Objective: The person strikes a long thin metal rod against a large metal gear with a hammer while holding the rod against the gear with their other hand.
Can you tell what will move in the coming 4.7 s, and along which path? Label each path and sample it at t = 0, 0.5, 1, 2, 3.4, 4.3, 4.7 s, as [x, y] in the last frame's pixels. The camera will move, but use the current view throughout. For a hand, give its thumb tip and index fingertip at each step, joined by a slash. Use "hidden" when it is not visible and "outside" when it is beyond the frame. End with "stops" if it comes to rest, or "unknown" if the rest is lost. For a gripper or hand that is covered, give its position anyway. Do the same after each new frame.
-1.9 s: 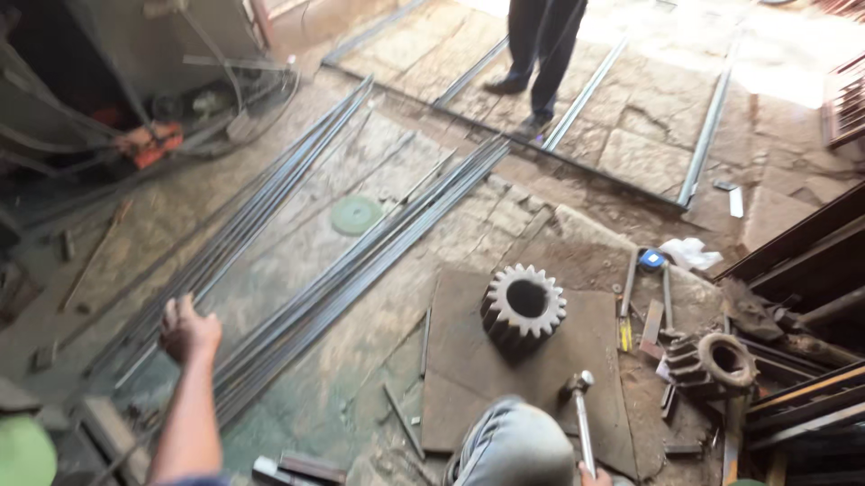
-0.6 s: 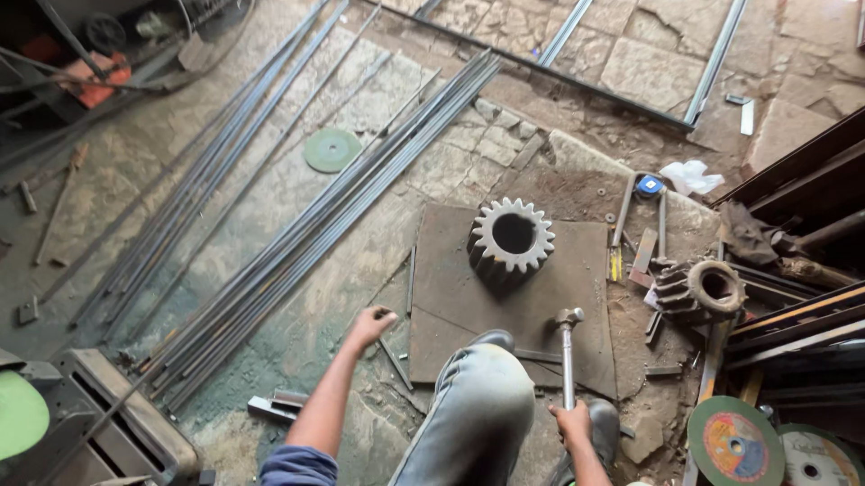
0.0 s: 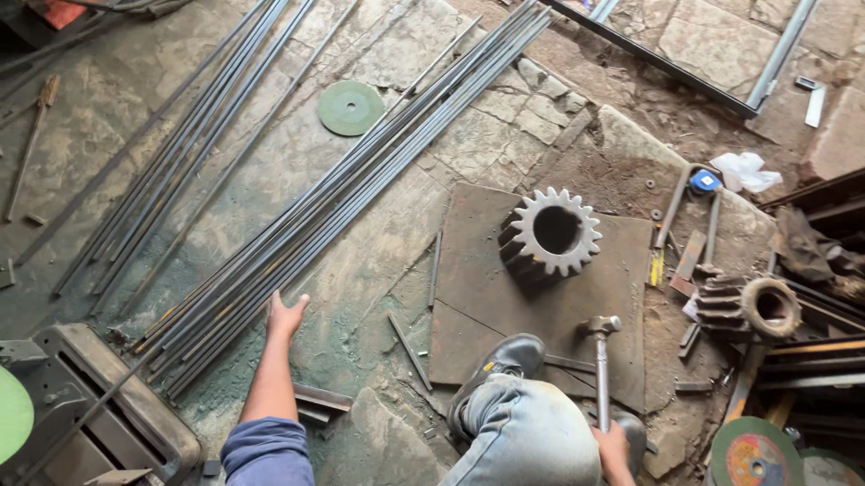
ball-peen hammer: [601, 367] [604, 366] [607, 362] [607, 359] [605, 357] [617, 344] [612, 341]
long thin metal rod: [365, 203] [365, 203] [380, 208] [475, 219] [559, 211] [562, 205] [571, 208]
left hand: [312, 292]/[274, 282] [319, 304]/[276, 284] [309, 306]/[286, 292] [393, 398]/[393, 406] [430, 317]/[425, 306] [438, 310]/[437, 313] [492, 287]/[487, 286]
right hand: [586, 421]/[595, 420] [587, 419]/[595, 417] [585, 414]/[596, 416] [583, 407]/[598, 410] [583, 393]/[606, 377] [621, 339]/[633, 340] [623, 334]/[632, 336]

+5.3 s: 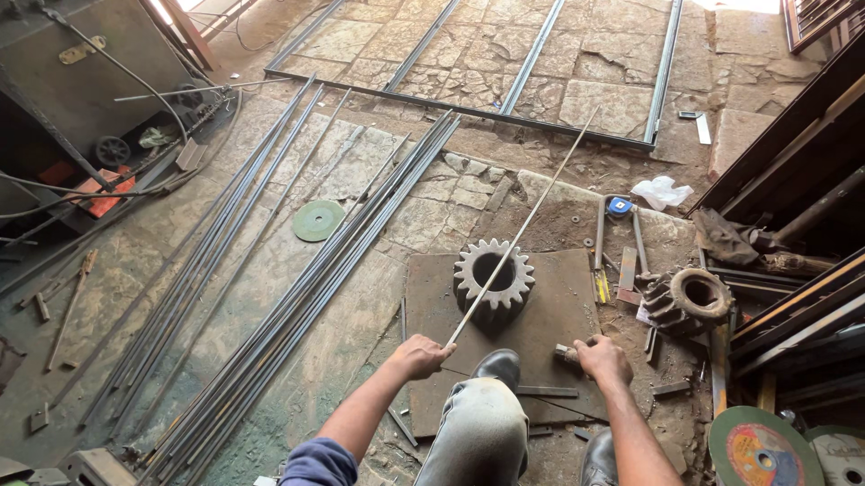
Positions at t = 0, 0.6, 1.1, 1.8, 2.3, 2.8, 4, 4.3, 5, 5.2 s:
ball-peen hammer: [573, 356] [575, 357] [573, 356] [589, 371] [595, 370] [591, 355] [614, 377] [608, 379] [601, 376] [601, 373]
long thin metal rod: [503, 262] [505, 259] [506, 265] [497, 289] [510, 273] [519, 249] [641, 186] [657, 187] [524, 254] [515, 276]
left hand: [440, 368]/[454, 344] [439, 359]/[443, 355] [438, 361]/[447, 353] [424, 354]/[420, 329] [469, 351]/[449, 331] [458, 336]/[452, 344] [645, 234]/[666, 264] [665, 214]/[703, 266] [436, 403]/[434, 417] [407, 451]/[405, 458]
right hand: [578, 341]/[587, 346] [578, 343]/[589, 346] [572, 348]/[583, 349] [583, 375]/[588, 368] [589, 375]/[596, 371] [589, 349]/[594, 354] [613, 362]/[613, 368] [607, 373]/[612, 377] [603, 382]/[608, 379] [610, 382]/[614, 382]

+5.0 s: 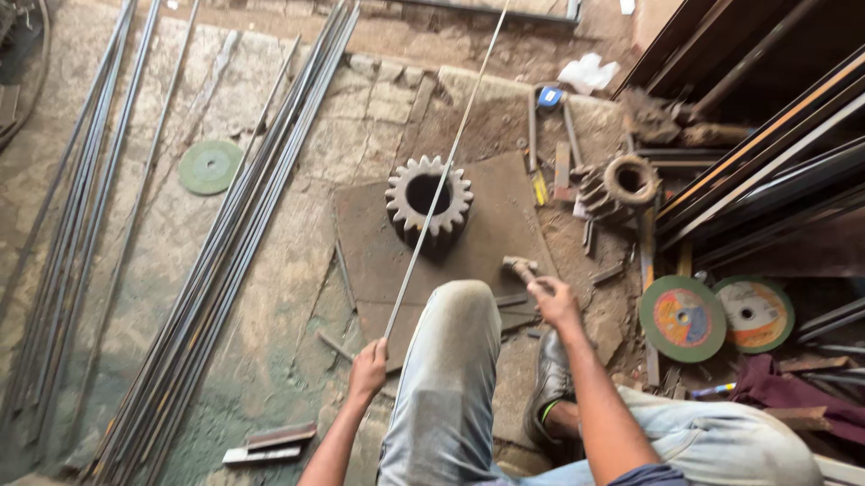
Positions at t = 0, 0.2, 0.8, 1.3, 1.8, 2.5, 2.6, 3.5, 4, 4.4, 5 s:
ball-peen hammer: [530, 281] [529, 279] [535, 311] [525, 229] [493, 200] [503, 250] [502, 252] [501, 287] [500, 286] [500, 286] [514, 311]
long thin metal rod: [445, 175] [440, 200] [448, 208] [434, 247] [430, 252] [441, 225] [442, 227] [442, 204] [443, 201] [447, 196] [556, 155]
left hand: [382, 339]/[384, 350] [364, 387]/[364, 393] [415, 273]/[412, 272] [418, 276]/[416, 275] [408, 298]/[405, 297] [418, 290]/[413, 278] [425, 282]/[420, 265] [385, 359]/[377, 344] [380, 359]/[376, 349] [408, 309]/[411, 322] [549, 161]/[576, 174]
right hand: [532, 286]/[536, 282] [538, 285]/[541, 283] [537, 328]/[546, 316] [530, 283]/[528, 288] [509, 244]/[515, 263] [521, 290]/[530, 301] [522, 294]/[532, 305] [511, 315]/[516, 332] [514, 315]/[518, 330] [514, 316]/[520, 329] [520, 325]/[524, 339]

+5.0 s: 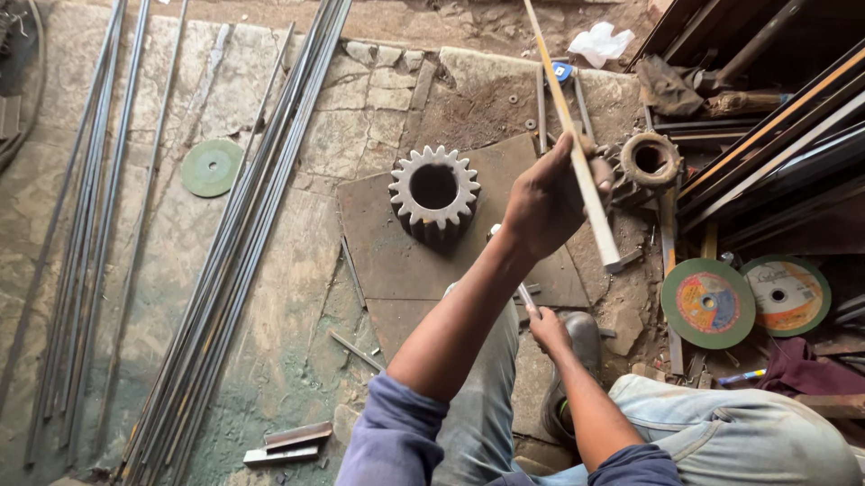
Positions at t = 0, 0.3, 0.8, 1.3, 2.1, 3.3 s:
ball-peen hammer: [523, 290] [522, 289] [516, 267] [521, 267] [482, 199] [484, 191]
long thin metal rod: [569, 128] [574, 125] [443, 171] [439, 194] [450, 201] [373, 342]
left hand: [562, 136]/[591, 148] [559, 130]/[590, 143] [395, 327]/[394, 334] [419, 261]/[412, 256] [420, 274]/[420, 275] [324, 446]/[321, 445]
right hand: [530, 304]/[534, 318] [530, 303]/[534, 317] [530, 304]/[535, 316] [538, 303]/[536, 326] [508, 236]/[511, 252] [504, 237]/[511, 248]

